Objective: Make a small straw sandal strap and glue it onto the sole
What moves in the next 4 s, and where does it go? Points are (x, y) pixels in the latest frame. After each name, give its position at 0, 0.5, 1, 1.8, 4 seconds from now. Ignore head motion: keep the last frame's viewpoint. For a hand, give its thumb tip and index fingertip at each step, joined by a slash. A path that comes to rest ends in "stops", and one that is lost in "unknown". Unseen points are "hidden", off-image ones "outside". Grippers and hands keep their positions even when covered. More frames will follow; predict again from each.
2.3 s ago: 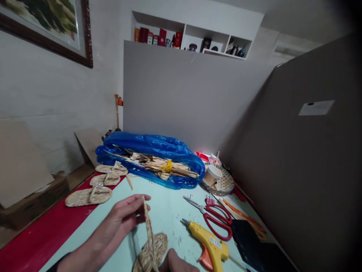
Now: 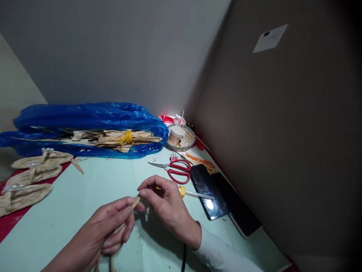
braided straw strap: (123, 221) (125, 206) (126, 193) (101, 192) (116, 206)
right hand: (139, 191)/(138, 194) (180, 176)/(177, 181) (175, 173)/(175, 168) unknown

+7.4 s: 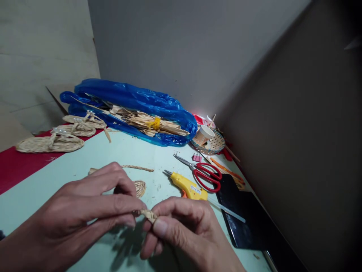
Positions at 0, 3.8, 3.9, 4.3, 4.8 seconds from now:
red-handled scissors: (199, 172) (153, 219) (153, 218) (152, 216) (160, 216)
braided straw strap: (149, 216) hidden hidden hidden (148, 194)
right hand: (145, 220)/(141, 234) (145, 261)/(152, 231) (144, 260)/(152, 231) (132, 237)/(158, 226) (162, 236)/(164, 229)

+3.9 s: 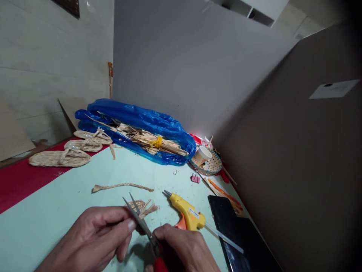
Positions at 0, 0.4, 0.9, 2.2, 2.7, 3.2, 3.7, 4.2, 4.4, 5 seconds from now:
red-handled scissors: (153, 242) (151, 240) (158, 240) (174, 244) (197, 254) (218, 262) (240, 271) stops
woven straw sole: (136, 209) (136, 209) (136, 209) (136, 209) (136, 209) (136, 209) (136, 209) (128, 217) (125, 220) (131, 239)
braided straw strap: hidden hidden (149, 215) hidden (117, 207) (128, 222) outside (164, 210) (167, 199) (168, 206)
right hand: outside/(149, 258) (128, 264)/(155, 252) (158, 265)/(162, 256) (166, 258)/(181, 260) unknown

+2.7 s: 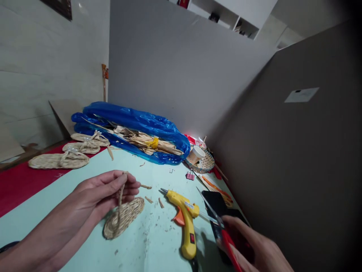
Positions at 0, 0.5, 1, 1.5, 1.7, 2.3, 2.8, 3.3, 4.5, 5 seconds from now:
red-handled scissors: (192, 239) (210, 245) (228, 252) stops
woven straw sole: (124, 218) (124, 218) (124, 218) (126, 215) (127, 215) (137, 228) (136, 239) (127, 240) (131, 208) (135, 209)
braided straw strap: (120, 200) (130, 214) (143, 257) (162, 201) (164, 192) (166, 196) (161, 199) (156, 202) (136, 207) (143, 201)
left hand: (132, 176)/(129, 180) (128, 179)/(124, 181) (143, 201)/(135, 208) unknown

